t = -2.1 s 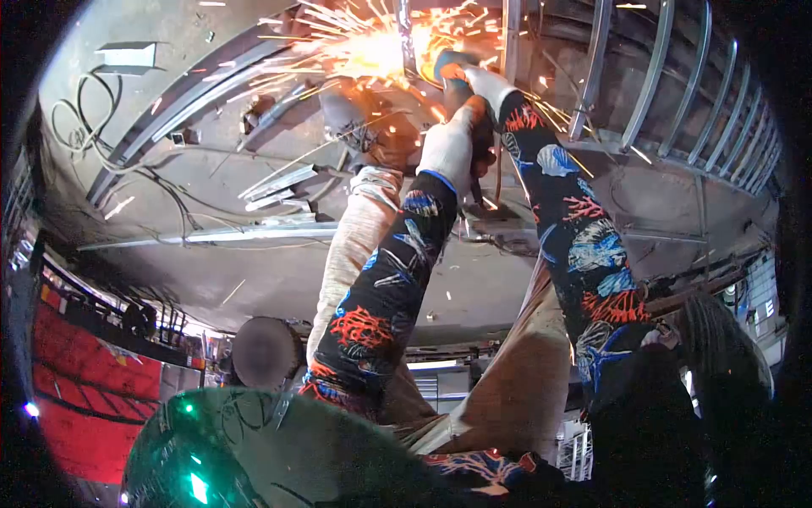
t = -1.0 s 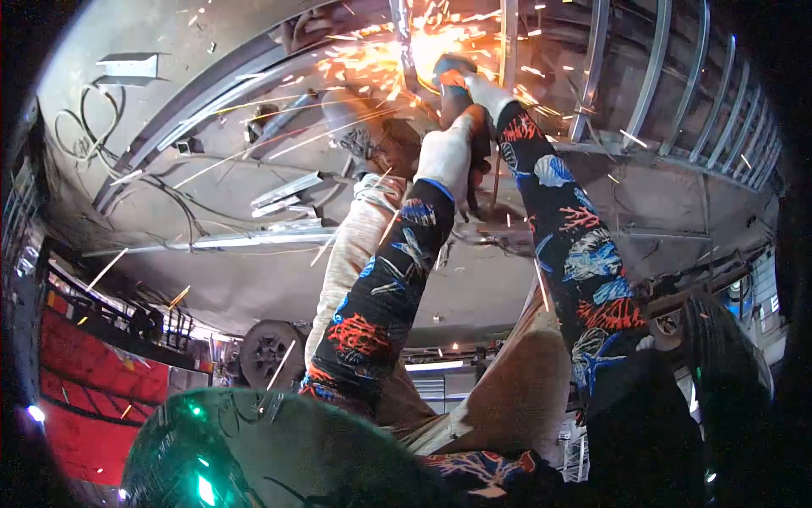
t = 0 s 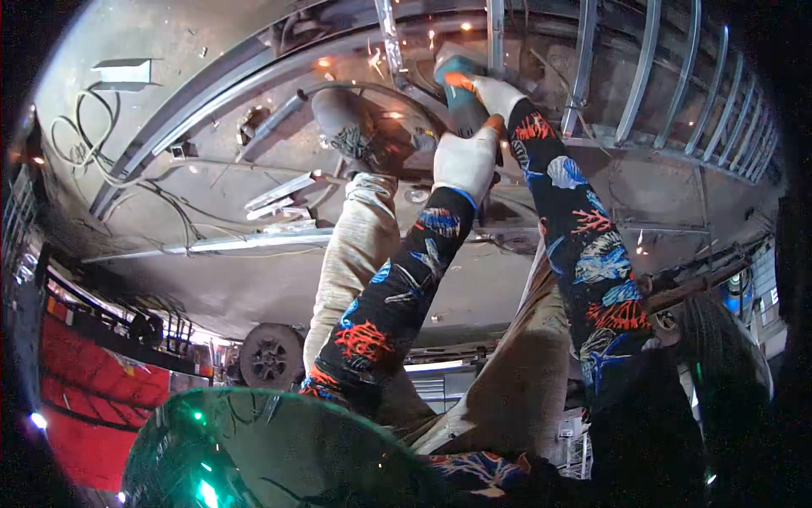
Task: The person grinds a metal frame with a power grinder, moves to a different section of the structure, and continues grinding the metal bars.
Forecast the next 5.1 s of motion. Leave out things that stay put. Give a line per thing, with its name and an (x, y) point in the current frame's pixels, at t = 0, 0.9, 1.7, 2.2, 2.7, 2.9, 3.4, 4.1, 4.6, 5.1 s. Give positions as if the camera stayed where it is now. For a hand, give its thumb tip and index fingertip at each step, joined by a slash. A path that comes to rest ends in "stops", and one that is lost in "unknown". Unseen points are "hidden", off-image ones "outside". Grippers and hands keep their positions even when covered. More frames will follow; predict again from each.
teal angle grinder: (462, 94) (463, 96) (463, 95) (485, 91) (479, 103) (474, 95) (566, 181) (491, 138) (459, 105) (454, 99)
left hand: (498, 119)/(497, 141) (496, 106)/(506, 126) (506, 113)/(507, 135) (574, 246)/(571, 234) (488, 118)/(514, 122) (488, 101)/(512, 107) (435, 64)/(432, 74) (518, 207)/(512, 184) (465, 126)/(490, 137) (459, 116)/(481, 126)
right hand: (470, 86)/(456, 83) (451, 78)/(449, 83) (451, 77)/(440, 83) (445, 77)/(446, 78) (459, 84)/(456, 87) (453, 73)/(445, 80) (574, 170)/(551, 169) (491, 129)/(483, 119) (448, 76)/(447, 78) (435, 76)/(438, 77)

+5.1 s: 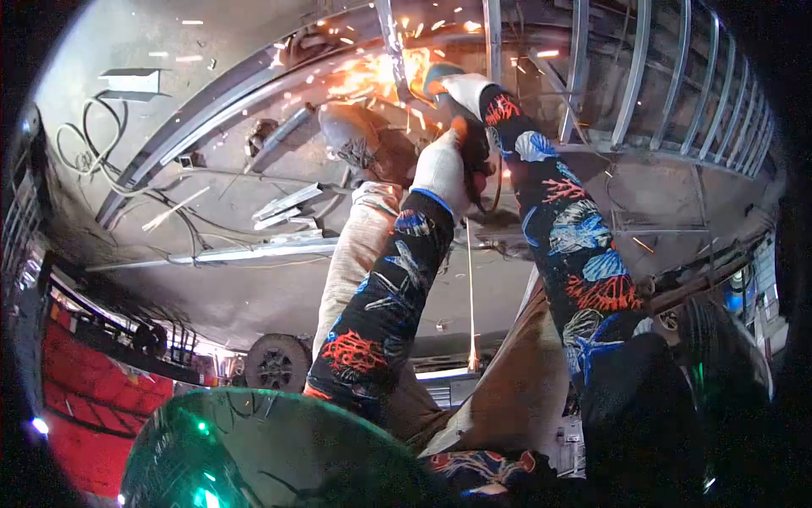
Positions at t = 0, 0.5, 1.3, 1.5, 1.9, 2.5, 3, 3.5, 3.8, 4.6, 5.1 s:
left hand: (458, 124)/(478, 132) (464, 125)/(482, 142) (473, 127)/(488, 136) (473, 128)/(485, 140) (471, 130)/(487, 143) (471, 133)/(488, 141) (471, 135)/(490, 144) (468, 138)/(488, 149) (467, 138)/(487, 147) (457, 134)/(486, 143) (456, 135)/(483, 138)

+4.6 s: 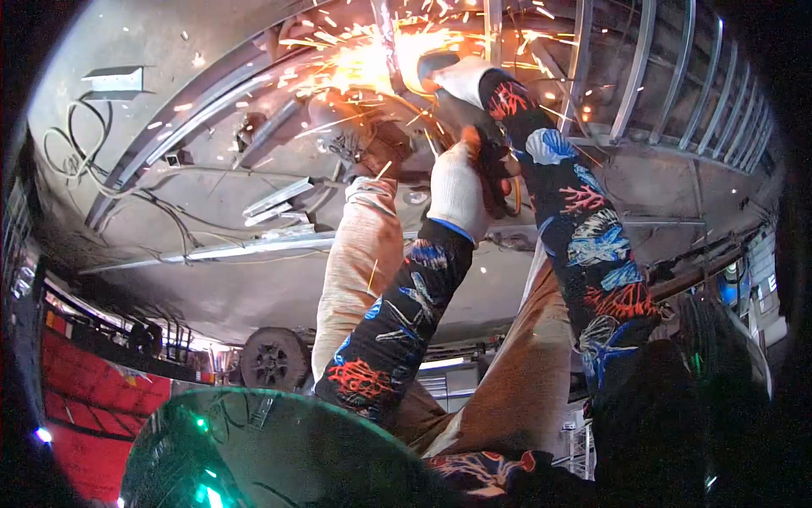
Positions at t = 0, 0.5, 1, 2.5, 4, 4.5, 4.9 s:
left hand: (464, 129)/(495, 139) (463, 131)/(492, 134) (465, 132)/(491, 133) (477, 125)/(499, 134) (489, 128)/(493, 144) (496, 137)/(503, 145) (495, 153)/(501, 155)
right hand: (424, 81)/(444, 78) (427, 78)/(443, 71) (427, 76)/(438, 66) (432, 78)/(430, 87) (431, 83)/(430, 92) stops

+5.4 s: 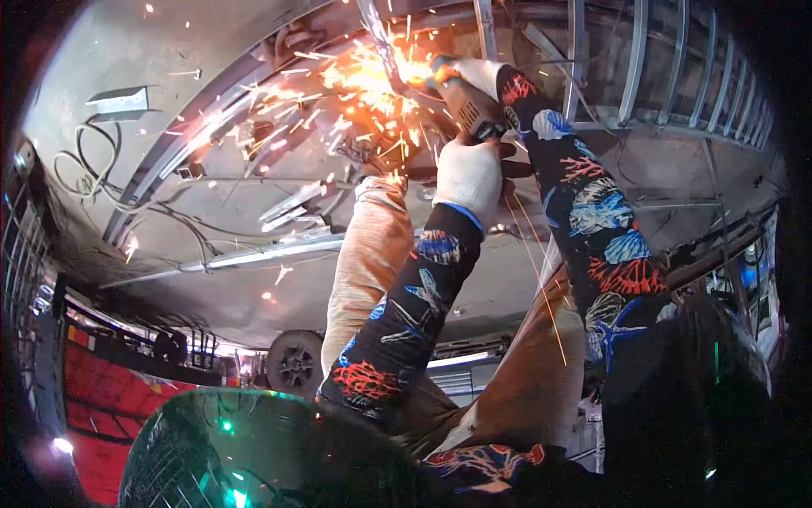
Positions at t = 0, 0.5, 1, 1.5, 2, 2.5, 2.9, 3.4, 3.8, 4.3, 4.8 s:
right hand: (437, 73)/(442, 83) (432, 73)/(441, 83) (437, 63)/(437, 77) (442, 68)/(443, 79) (443, 77)/(439, 74) (439, 62)/(438, 65) (429, 69)/(448, 67) (420, 68)/(439, 60) (424, 67)/(448, 64) (423, 70)/(447, 66) (441, 63)/(444, 75)

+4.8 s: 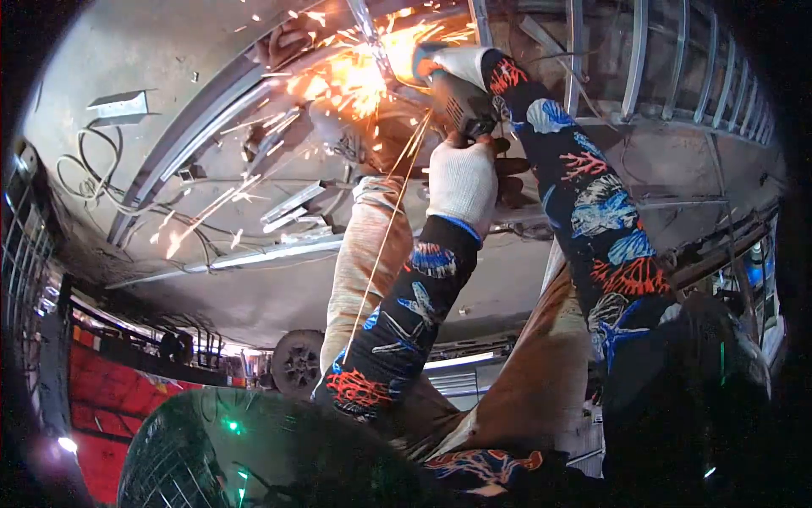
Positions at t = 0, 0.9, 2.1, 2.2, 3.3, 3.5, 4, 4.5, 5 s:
left hand: (490, 140)/(495, 129) (487, 142)/(492, 136) (496, 148)/(502, 138) (498, 151)/(505, 141) (477, 138)/(493, 140) (469, 138)/(487, 138) (472, 144)/(492, 142) (471, 140)/(495, 146) (466, 143)/(488, 148)
right hand: (422, 63)/(428, 75) (419, 70)/(426, 80) (427, 72)/(431, 78) (428, 71)/(433, 80) (417, 77)/(432, 79) (417, 80)/(437, 72) (415, 71)/(437, 70) (426, 75)/(435, 72) (411, 82)/(429, 72)

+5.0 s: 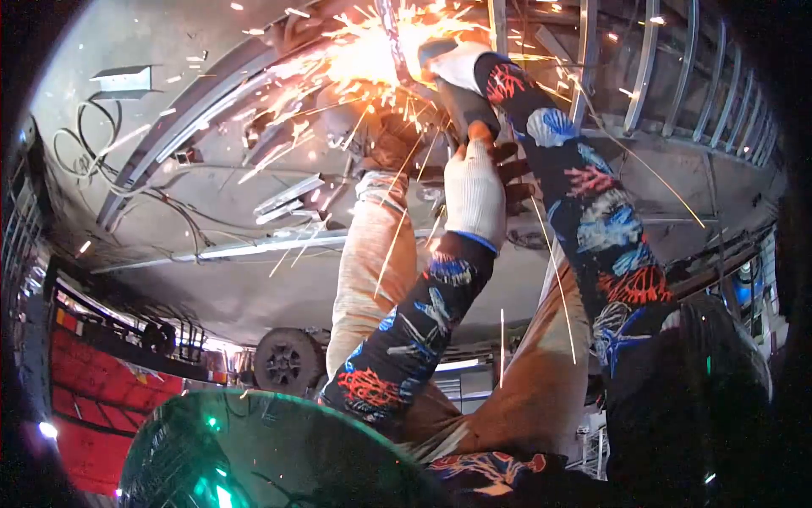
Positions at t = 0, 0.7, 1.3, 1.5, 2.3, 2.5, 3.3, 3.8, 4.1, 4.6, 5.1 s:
teal angle grinder: (462, 94) (460, 91) (466, 95) (467, 97) (468, 94) (468, 97) (434, 116) (426, 120) (426, 116) (432, 119) (423, 113)
left hand: (477, 130)/(497, 139) (468, 123)/(492, 129) (493, 129)/(507, 135) (498, 135)/(511, 137) (510, 146)/(514, 136) (507, 149)/(512, 138) (484, 167)/(483, 156) (480, 157)/(479, 142) (483, 154)/(479, 138) (491, 160)/(481, 142) (485, 155)/(480, 137)
right hand: (422, 74)/(439, 67) (424, 67)/(443, 64) (427, 70)/(438, 74) (437, 69)/(442, 79) (439, 64)/(436, 78) (437, 68)/(443, 77) (442, 144)/(460, 130) (440, 142)/(453, 126) (441, 144)/(455, 127) (447, 143)/(457, 124) (440, 138)/(452, 121)

